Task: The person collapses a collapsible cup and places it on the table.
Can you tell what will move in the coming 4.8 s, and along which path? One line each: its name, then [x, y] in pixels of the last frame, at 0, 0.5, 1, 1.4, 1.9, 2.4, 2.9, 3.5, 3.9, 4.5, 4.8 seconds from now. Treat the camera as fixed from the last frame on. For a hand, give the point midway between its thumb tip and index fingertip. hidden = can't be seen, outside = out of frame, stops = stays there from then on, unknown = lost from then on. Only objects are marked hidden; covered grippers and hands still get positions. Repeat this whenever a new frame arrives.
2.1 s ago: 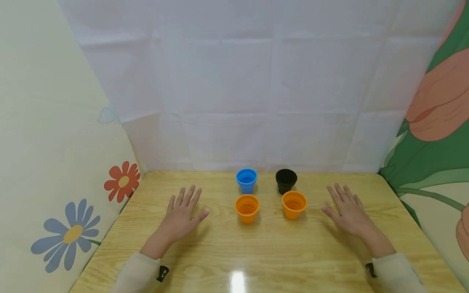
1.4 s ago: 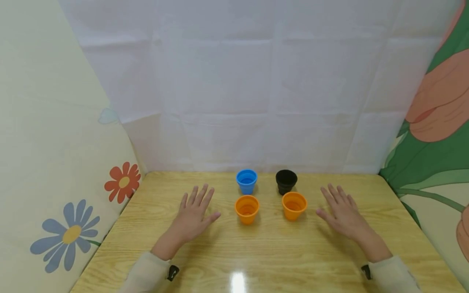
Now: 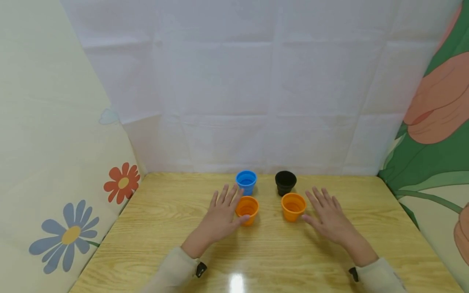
orange collapsible cup: [293, 207] [293, 207] [293, 207] [293, 207] [293, 207] [294, 207] [296, 210] [292, 222] [292, 227] stops

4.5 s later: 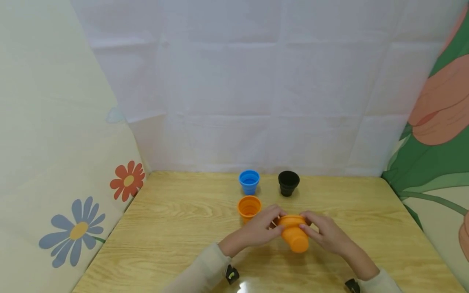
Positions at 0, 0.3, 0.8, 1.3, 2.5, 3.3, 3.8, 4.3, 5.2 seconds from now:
orange collapsible cup: [295, 232] [295, 229] [295, 227] [295, 224] [295, 221] [294, 227] [293, 227] [292, 230] [289, 222]
left hand: [270, 221] [272, 221] [272, 217] [273, 214] [273, 215] [272, 214] [271, 213] [273, 218] [270, 207]

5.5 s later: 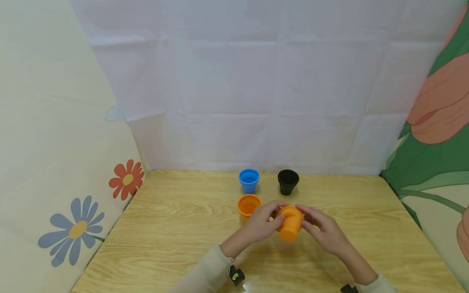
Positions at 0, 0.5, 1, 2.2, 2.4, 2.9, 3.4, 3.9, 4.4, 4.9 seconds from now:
left hand: [272, 209] [275, 213] [277, 215] [275, 215] stops
right hand: [283, 211] [283, 211] [283, 214] [285, 212] [284, 213] [284, 217] [281, 220] [280, 221] [281, 219] [285, 213]

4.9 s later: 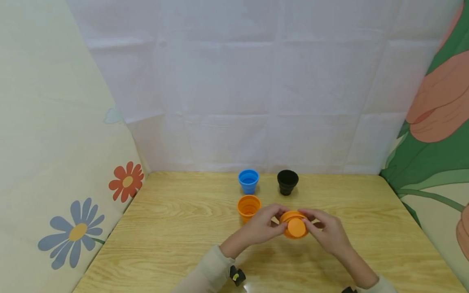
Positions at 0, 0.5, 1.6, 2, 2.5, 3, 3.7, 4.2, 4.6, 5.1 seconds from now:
left hand: [274, 218] [272, 214] [275, 216] [273, 213] [274, 214] [273, 211] [274, 209] [276, 210] [273, 207] [276, 206]
right hand: [285, 214] [283, 214] [284, 213] [286, 212] [284, 211] [287, 210] [287, 208] stops

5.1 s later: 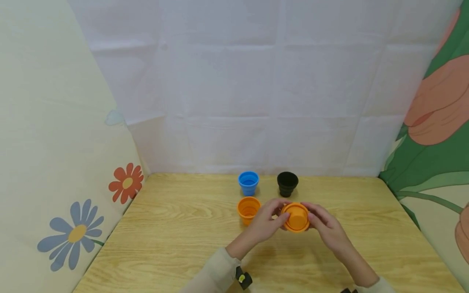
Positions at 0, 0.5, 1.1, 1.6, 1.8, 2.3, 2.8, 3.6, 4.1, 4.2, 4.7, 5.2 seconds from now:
orange collapsible cup: [295, 217] [297, 212] [295, 211] [296, 211] [297, 213] [297, 218] [296, 220] [296, 217] [296, 217] [294, 215] [293, 207] [296, 211]

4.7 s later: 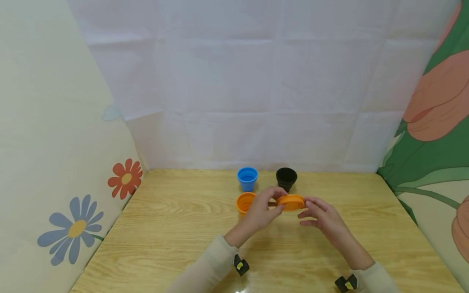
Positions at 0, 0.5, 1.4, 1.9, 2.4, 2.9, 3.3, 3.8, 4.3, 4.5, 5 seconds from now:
orange collapsible cup: [291, 203] [294, 206] [296, 210] [298, 210] [297, 209] [296, 208] [295, 210] [295, 212] stops
left hand: [270, 199] [274, 210] [279, 220] [278, 216] [273, 202] [273, 202] [273, 203] [272, 205] [271, 206] stops

